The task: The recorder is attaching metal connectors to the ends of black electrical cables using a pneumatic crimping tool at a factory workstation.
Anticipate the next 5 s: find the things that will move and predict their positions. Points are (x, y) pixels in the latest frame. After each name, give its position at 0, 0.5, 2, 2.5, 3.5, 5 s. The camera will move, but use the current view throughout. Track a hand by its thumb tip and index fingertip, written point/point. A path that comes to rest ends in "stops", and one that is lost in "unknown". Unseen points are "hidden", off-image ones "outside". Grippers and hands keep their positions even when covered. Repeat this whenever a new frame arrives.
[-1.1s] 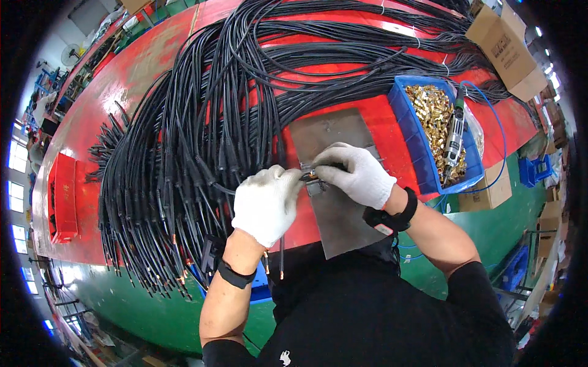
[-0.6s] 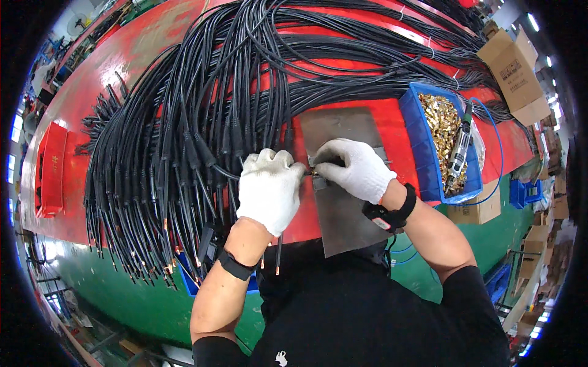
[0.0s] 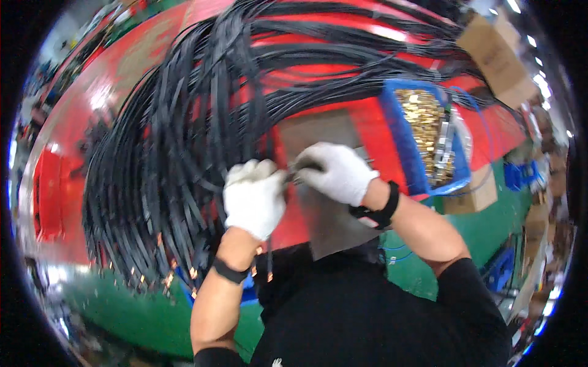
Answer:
pneumatic tool with green collar: (444, 142) (444, 131) (302, 116) (294, 125) (435, 122) (445, 133)
black electrical cable: (215, 188) (214, 189) (211, 191) (210, 192) (210, 186) (340, 161)
brass connector: (296, 175) (308, 179) hidden hidden (327, 182) (396, 154)
left hand: (282, 184)/(283, 179) (282, 185)/(282, 180) (276, 187)/(276, 184) (273, 192)/(269, 193) (300, 196)/(301, 185) (288, 174)/(287, 148)
right hand: (302, 173)/(300, 167) (438, 138)/(456, 105) (278, 174)/(264, 146) (265, 171)/(264, 145) (425, 97)/(425, 103) (405, 152)/(388, 145)

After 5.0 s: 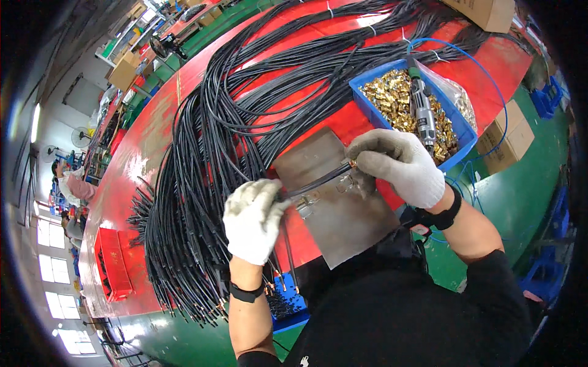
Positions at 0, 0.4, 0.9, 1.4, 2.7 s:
black electrical cable: (312, 184) (312, 209) (304, 222) (307, 223) (242, 163)
brass connector: (354, 163) (338, 203) (323, 221) hidden hidden
left hand: (284, 204)/(275, 185) (313, 225)/(307, 198) (314, 233)/(308, 206) (315, 239)/(310, 208) (269, 153)/(278, 150)
right hand: (358, 160)/(347, 157) (348, 212)/(340, 195) (334, 229)/(332, 217) (329, 228)/(324, 218) (265, 157)/(261, 161)

